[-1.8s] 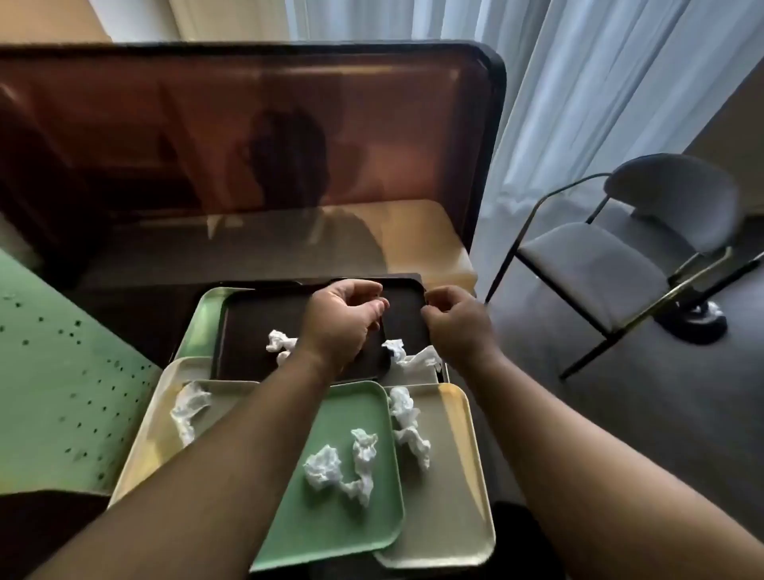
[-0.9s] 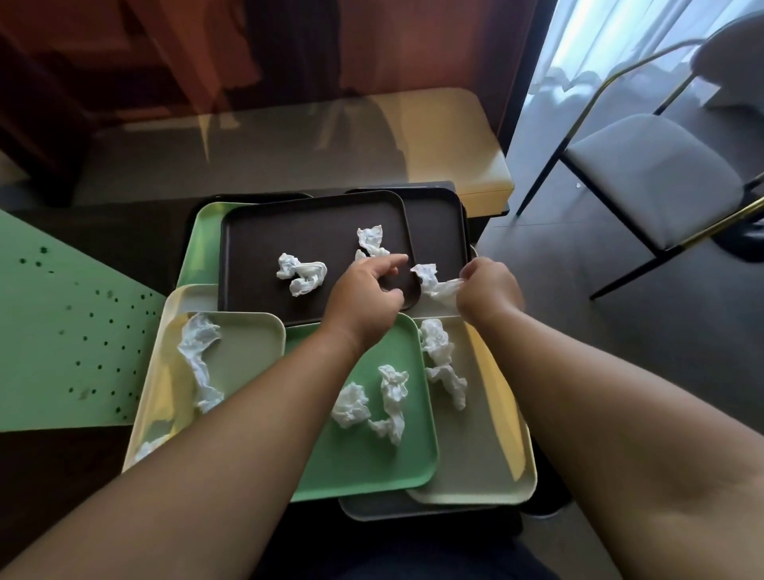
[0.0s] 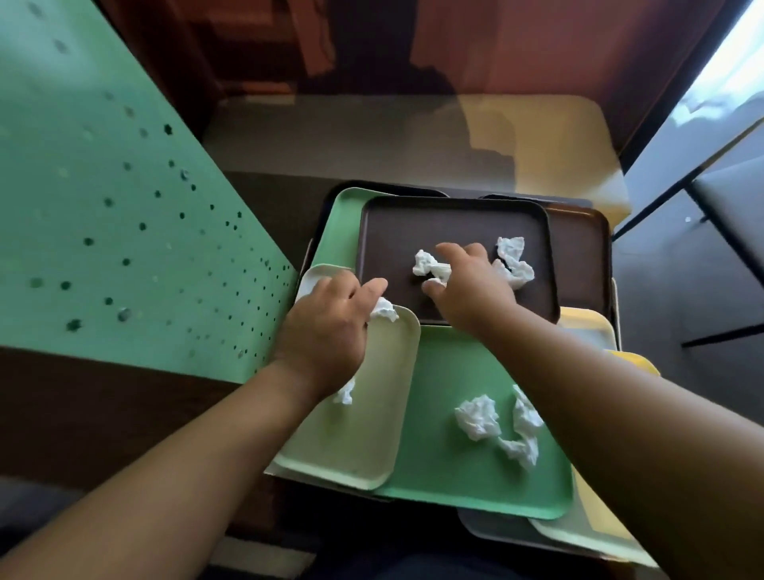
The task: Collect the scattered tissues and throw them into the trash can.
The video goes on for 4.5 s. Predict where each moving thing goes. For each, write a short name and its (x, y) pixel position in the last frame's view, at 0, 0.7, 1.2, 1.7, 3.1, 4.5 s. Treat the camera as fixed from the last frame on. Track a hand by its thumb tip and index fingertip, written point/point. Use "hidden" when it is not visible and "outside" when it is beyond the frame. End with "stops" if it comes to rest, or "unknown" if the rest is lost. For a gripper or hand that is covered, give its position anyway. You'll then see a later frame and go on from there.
crumpled white tissue wad: (431, 268) (503, 286) (514, 281) (579, 355) (397, 338) (280, 396)
crumpled white tissue: (512, 262) (512, 262) (519, 298) hidden hidden hidden
twisted white tissue: (524, 429) (524, 429) (524, 429) (524, 429) (461, 352) hidden
long white tissue: (364, 341) (364, 341) (364, 341) (364, 341) (394, 330) hidden
left hand: (354, 313)/(374, 283) (479, 283)/(490, 239) (508, 281)/(500, 275) (546, 362)/(558, 348) (388, 340)/(380, 343) (302, 439)/(286, 404)
right hand: (426, 280)/(438, 245) (531, 306)/(531, 309) (606, 336)/(605, 332) (609, 376)/(592, 334) (476, 344)/(477, 346) (296, 381)/(294, 363)

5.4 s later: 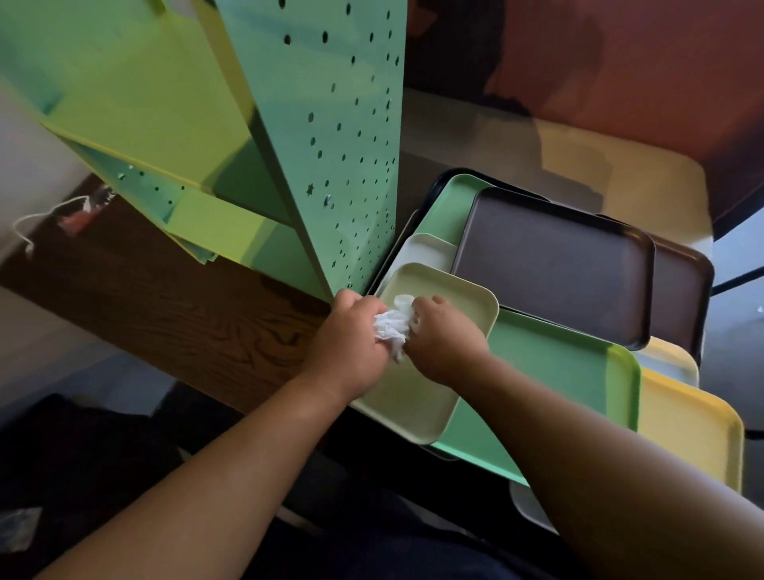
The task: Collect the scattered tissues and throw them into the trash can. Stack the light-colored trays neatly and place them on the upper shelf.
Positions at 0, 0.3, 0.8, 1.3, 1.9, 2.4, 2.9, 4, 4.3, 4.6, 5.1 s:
crumpled white tissue wad: (395, 324) (485, 289) outside outside outside outside outside hidden hidden hidden hidden
small beige tray: (680, 437) (680, 437) (680, 437) (680, 437) (680, 437) (680, 437) (680, 437) outside (688, 333) (477, 321) (423, 345)
left hand: (394, 337)/(384, 314) (475, 284)/(470, 275) outside outside outside outside/(750, 578) outside (708, 375)/(673, 332) (595, 317)/(566, 283) (425, 307)/(418, 290) (385, 341)/(369, 314)
right hand: (402, 324)/(412, 320) (477, 302)/(487, 304) outside outside outside outside outside outside outside/(753, 333) (538, 331)/(531, 334) (471, 363)/(468, 364)

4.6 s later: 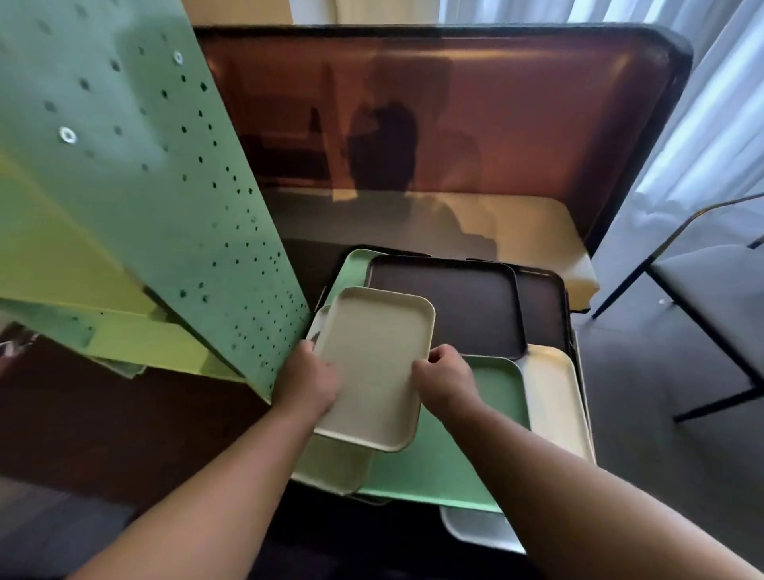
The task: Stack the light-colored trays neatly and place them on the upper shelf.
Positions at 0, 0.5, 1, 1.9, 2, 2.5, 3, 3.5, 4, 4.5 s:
small beige tray: (372, 366) (342, 401) (371, 367) (421, 399) (419, 395) (420, 412) (424, 415) (435, 367) (443, 296) (441, 297)
small beige tray: (334, 460) (334, 460) (376, 394) hidden hidden hidden hidden hidden hidden hidden
green tray: (444, 431) (444, 431) (444, 431) (444, 431) (444, 431) (444, 431) (428, 430) (437, 384) (442, 308) (441, 309)
left hand: (328, 365)/(323, 352) (304, 406)/(289, 385) (321, 360)/(328, 360) (360, 358)/(366, 350) (352, 372)/(361, 370) (369, 404)/(354, 406) (358, 409)/(332, 378) (365, 355)/(346, 343) (385, 279)/(363, 272) (388, 297)/(361, 281)
right hand: (423, 362)/(421, 366) (385, 405)/(387, 408) (416, 386)/(413, 353) (458, 368)/(460, 361) (465, 354)/(477, 339) (498, 400)/(490, 396) (496, 412)/(535, 391) (505, 369)/(522, 359) (499, 298)/(513, 293) (497, 300)/(518, 290)

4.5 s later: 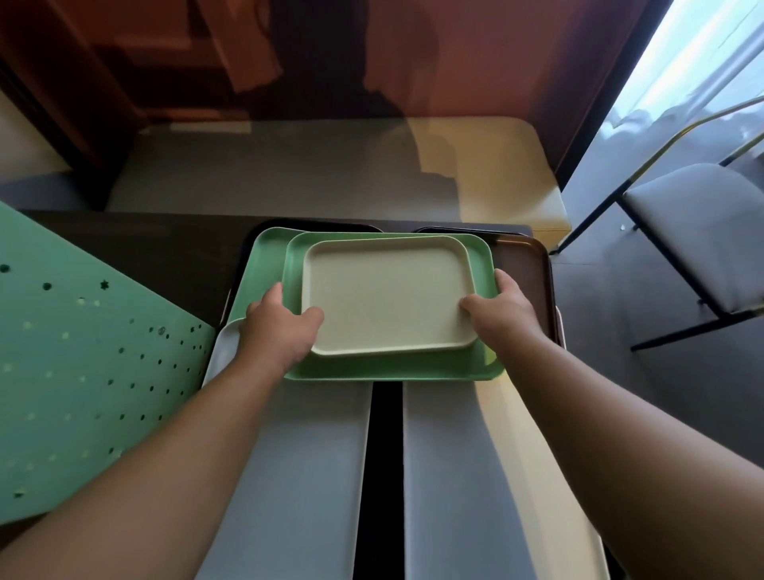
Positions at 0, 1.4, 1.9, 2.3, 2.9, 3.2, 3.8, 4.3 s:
small beige tray: (389, 295) (440, 412) (492, 505) (499, 500) (501, 502) (491, 429) (473, 338) (481, 339)
green tray: (392, 306) (474, 516) outside outside (564, 576) (560, 478) (515, 336) (521, 336)
left hand: (315, 307)/(277, 281) (364, 428)/(374, 384) (444, 505)/(418, 461) (456, 503)/(417, 463) (458, 494)/(412, 473) (454, 420)/(401, 395) (433, 331)/(397, 317) (448, 331)/(395, 307)
right hand: (466, 296)/(490, 272) (601, 422)/(567, 421) (570, 475)/(568, 477) (568, 482)/(588, 471) (573, 487)/(588, 464) (566, 427)/(578, 406) (540, 337)/(551, 331) (537, 344)/(548, 333)

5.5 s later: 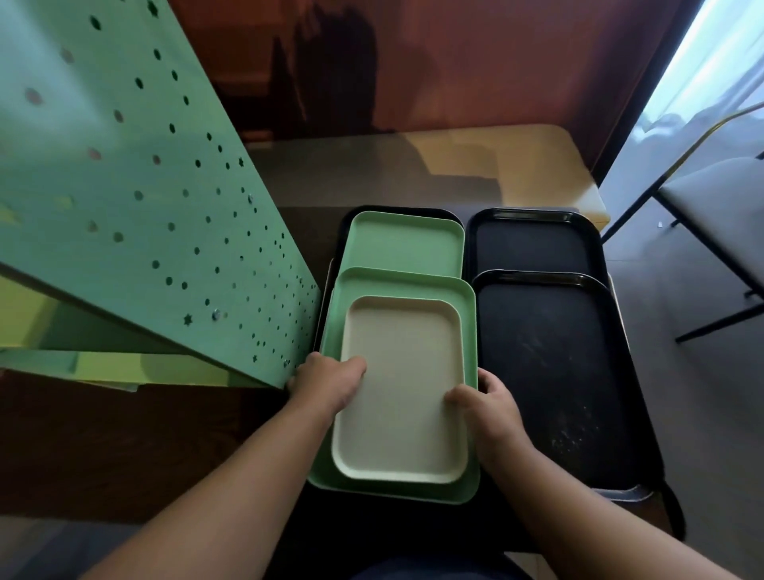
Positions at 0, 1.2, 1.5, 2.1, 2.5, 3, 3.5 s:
small beige tray: (400, 387) (419, 306) (409, 302) (426, 299) (531, 304) (591, 326) (584, 345)
small beige tray: hidden hidden hidden hidden hidden (592, 313) (584, 333)
green tray: (398, 383) (411, 300) (402, 295) (419, 288) (529, 271) (589, 294) (593, 318)
dark brown tray: hidden hidden hidden hidden hidden (593, 251) (595, 294)
white tray: hidden hidden hidden hidden hidden (594, 243) (596, 285)
dark brown tray: hidden hidden hidden hidden hidden (624, 228) (623, 272)
white tray: hidden hidden hidden hidden hidden (551, 224) (556, 259)
green tray: (403, 246) (409, 296) (401, 299) (416, 293) (524, 136) (570, 204) (575, 243)
left hand: (360, 365)/(337, 370) (385, 281)/(380, 292) (375, 280)/(372, 290) (387, 257)/(343, 259) (493, 288)/(470, 251) (541, 327)/(511, 279) (530, 344)/(512, 293)
right hand: (447, 394)/(456, 369) (464, 310)/(470, 299) (446, 298)/(458, 293) (465, 291)/(466, 290) (592, 312)/(587, 265) (654, 327)/(685, 285) (643, 353)/(645, 321)

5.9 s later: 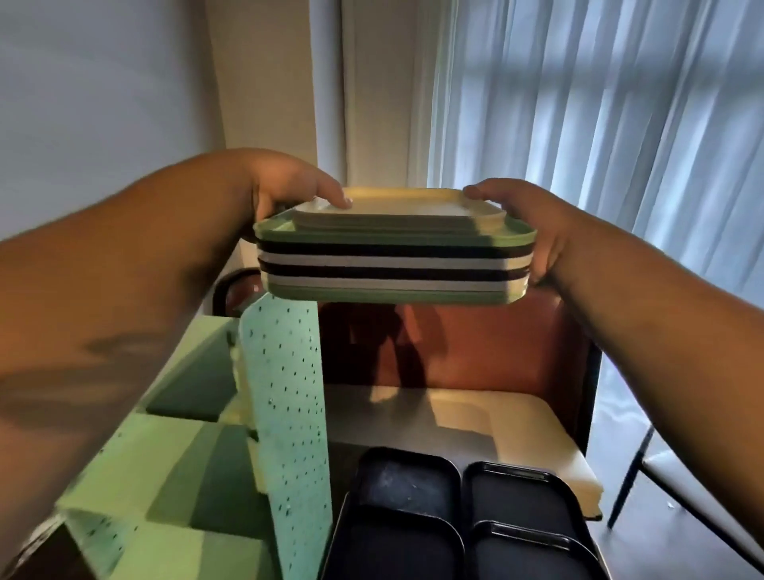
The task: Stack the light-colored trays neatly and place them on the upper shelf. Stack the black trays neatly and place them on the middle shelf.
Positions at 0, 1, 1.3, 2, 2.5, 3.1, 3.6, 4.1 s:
small beige tray: (399, 207) (243, 249) (272, 280) (280, 327) (280, 327) hidden hidden hidden
small beige tray: (399, 221) (167, 262) (200, 293) (212, 332) hidden hidden hidden hidden
green tray: (396, 233) (265, 274) (295, 304) (305, 346) (305, 346) (305, 346) hidden hidden
dark brown tray: (396, 251) (231, 294) (263, 322) (264, 397) (264, 397) hidden hidden hidden
white tray: (396, 261) (222, 304) (255, 332) (255, 406) (255, 406) hidden hidden hidden
dark brown tray: (396, 273) (217, 315) (250, 341) (250, 414) (250, 414) hidden hidden hidden
white tray: (396, 285) (212, 325) (245, 350) (244, 423) (244, 423) hidden hidden hidden
green tray: (396, 295) (151, 332) (184, 357) hidden hidden hidden hidden hidden
large black tray: (535, 555) (535, 555) (535, 555) (535, 555) (535, 555) (535, 555) outside outside
right hand: (462, 197)/(458, 223) (227, 246)/(200, 247) (247, 276)/(220, 278) (242, 246)/(260, 256) (385, 193)/(375, 186) (544, 375)/(530, 365) outside outside

